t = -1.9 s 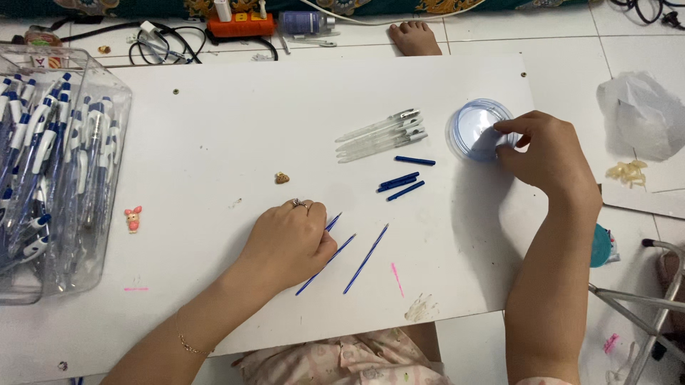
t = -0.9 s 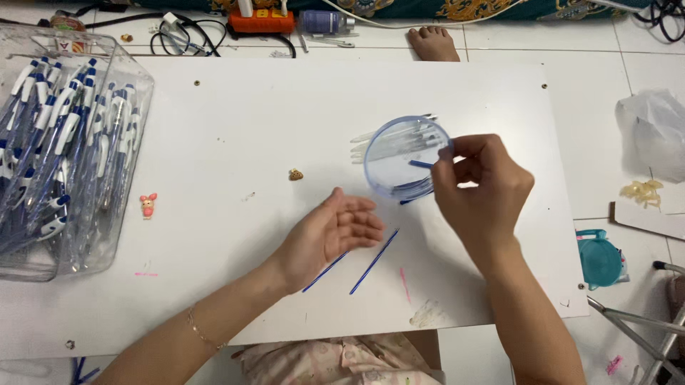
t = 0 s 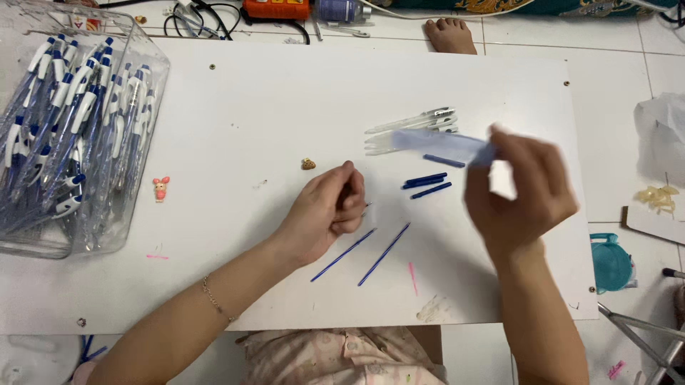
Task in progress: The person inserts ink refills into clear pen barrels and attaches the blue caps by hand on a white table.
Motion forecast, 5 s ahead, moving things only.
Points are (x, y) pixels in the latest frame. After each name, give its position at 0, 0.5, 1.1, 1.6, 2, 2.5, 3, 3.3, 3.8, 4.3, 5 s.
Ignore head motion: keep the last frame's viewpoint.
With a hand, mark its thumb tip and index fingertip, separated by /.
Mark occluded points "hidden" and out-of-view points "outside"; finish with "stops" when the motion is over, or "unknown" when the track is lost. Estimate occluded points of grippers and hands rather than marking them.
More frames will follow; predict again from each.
round clear blue plastic dish: (441, 147) (502, 147) (511, 143) stops
clear pen barrel with white clip: (410, 147) (410, 147) (410, 147) (410, 147) (410, 147) (410, 147) (419, 148) (423, 136) (424, 162) (397, 146) (413, 155)
thin blue ink refill: hidden hidden (351, 213) (359, 208) (359, 209) (454, 165) (545, 113) (559, 109) (522, 118) (393, 152) (403, 159)
short blue pen cap: (443, 160) (443, 160) (443, 160) (443, 160) (443, 160) (443, 160) (443, 160) (443, 160) (442, 161) (441, 162) (397, 244)
left hand: (351, 165)/(352, 194) (361, 179)/(395, 184) (333, 182)/(351, 188) (340, 212)/(334, 218) (343, 208)/(344, 211) (373, 156)/(378, 159) (373, 152)/(379, 149) (365, 148)/(376, 148) (386, 176)/(391, 177) (366, 165)/(378, 177) (373, 172)/(387, 184)
right hand: (500, 146)/(494, 133) (534, 141)/(530, 126) (386, 229)/(382, 223) (382, 195)/(382, 194) (365, 208)/(363, 208) (440, 170)/(437, 172) (495, 139)/(484, 132) (517, 122)/(510, 116) (484, 143)/(472, 137) (454, 169)/(451, 160) (407, 242)/(401, 243)

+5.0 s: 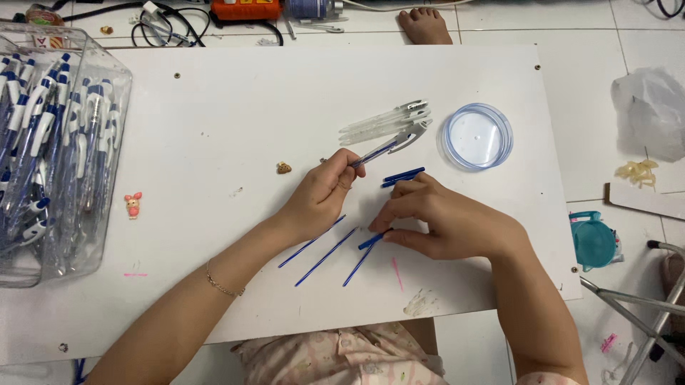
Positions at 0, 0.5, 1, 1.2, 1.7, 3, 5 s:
clear pen barrel with white clip: (385, 149) (385, 160) (347, 150) (346, 150) (354, 166) (356, 178) (45, 122)
thin blue ink refill: (375, 154) (375, 163) (339, 149) (338, 149) (343, 163) (342, 176) (42, 127)
short blue pen cap: (374, 240) (361, 263) (415, 159) (423, 154) (403, 173) (410, 178) (71, 92)
left hand: (346, 169)/(362, 179) (345, 177)/(355, 193) (310, 147)/(304, 166) (306, 142)/(301, 161) (314, 152)/(305, 167) (317, 169)/(296, 179) (23, 145)/(34, 161)
right hand: (383, 236)/(377, 238) (373, 257)/(371, 261) (444, 150)/(445, 161) (450, 149)/(454, 157) (401, 172)/(407, 167) (417, 178)/(420, 161) (367, 247)/(372, 248)

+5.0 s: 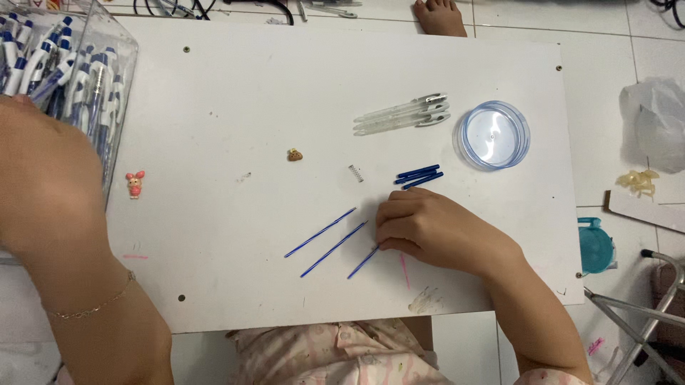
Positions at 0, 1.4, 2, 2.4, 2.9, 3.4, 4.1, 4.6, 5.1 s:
clear pen barrel with white clip: (401, 125) (401, 125) (401, 125) (401, 125) (403, 139) (498, 114) (389, 179) (331, 236) (334, 236)
thin blue ink refill: (365, 260) (399, 188) (394, 186) (382, 180) (371, 163) (377, 167) (391, 170) (331, 230) (332, 229)
small metal spring: hidden (433, 175) (429, 174) (401, 170) (388, 153) (397, 156) (343, 208) (303, 245) (303, 245)
left hand: (20, 111)/(31, 129) (346, 209)/(356, 216) (344, 206)/(354, 212) (344, 197)/(347, 207) (337, 185)/(340, 192) (343, 186)/(345, 194) (381, 225)/(393, 192) (344, 188)/(358, 183) (322, 213)/(331, 212)
right hand: (378, 240)/(383, 242) (444, 154)/(445, 165) (442, 153)/(441, 162) (422, 170)/(414, 154) (422, 144)/(420, 136) (490, 119)/(486, 111) (400, 183)/(392, 193) (429, 183)/(428, 181) (386, 225)/(376, 226)

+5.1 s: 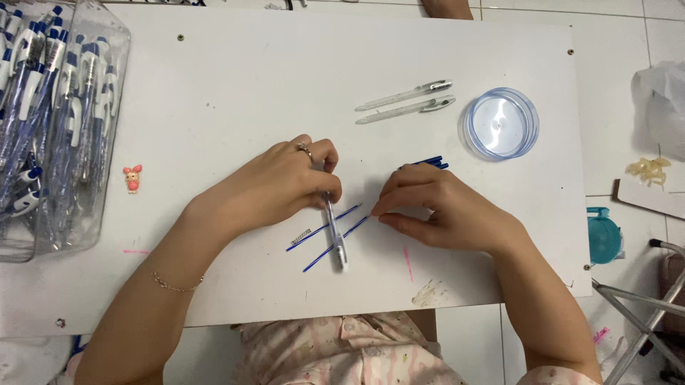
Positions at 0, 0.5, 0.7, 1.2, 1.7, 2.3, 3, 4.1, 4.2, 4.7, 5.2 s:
clear pen barrel with white clip: (333, 227) (309, 180) (307, 178) (311, 141) (341, 138) (345, 129) (349, 134) (42, 11) outside hidden hidden
thin blue ink refill: (331, 219) (305, 175) (304, 172) (307, 139) (335, 135) (339, 128) (341, 132) (38, 22) outside hidden hidden
short blue pen cap: (425, 161) (425, 161) (425, 161) (425, 161) (425, 161) (429, 126) (422, 135) outside outside hidden hidden
short blue pen cap: (433, 163) (433, 163) (433, 163) (433, 163) (433, 163) (433, 163) (433, 163) (433, 163) (433, 163) (433, 163) (440, 151)
left hand: (321, 203)/(329, 202) (293, 152)/(293, 160) (290, 152)/(294, 161) (270, 132)/(297, 133) (282, 120)/(298, 126) (294, 117)/(309, 118) (299, 121)/(309, 123) (62, 110)/outside (41, 133)/outside (212, 115)/(227, 95) (305, 144)/(313, 130)
right hand: (385, 215)/(375, 216) (308, 235)/(307, 231) (310, 236)/(315, 235) (493, 124)/(498, 119) (432, 167)/(422, 164) (446, 129)/(434, 116) (436, 140)/(424, 147) (411, 143)/(420, 123) (412, 142)/(417, 124) (419, 163)/(415, 155) (423, 149)/(420, 146)

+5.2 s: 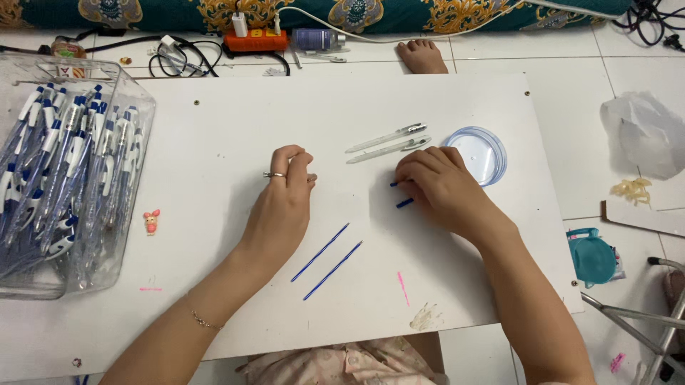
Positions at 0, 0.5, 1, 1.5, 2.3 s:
short blue pen cap: (405, 181) (495, 155) (481, 147) hidden hidden
left hand: (300, 184)/(307, 171) (300, 191)/(318, 180) (339, 237)/(332, 236) (331, 231)/(327, 228) (347, 226)/(340, 228)
right hand: (405, 182)/(403, 180) (472, 159)/(472, 151) (463, 141)/(455, 137) (385, 201)/(381, 201) (364, 221)/(366, 223)

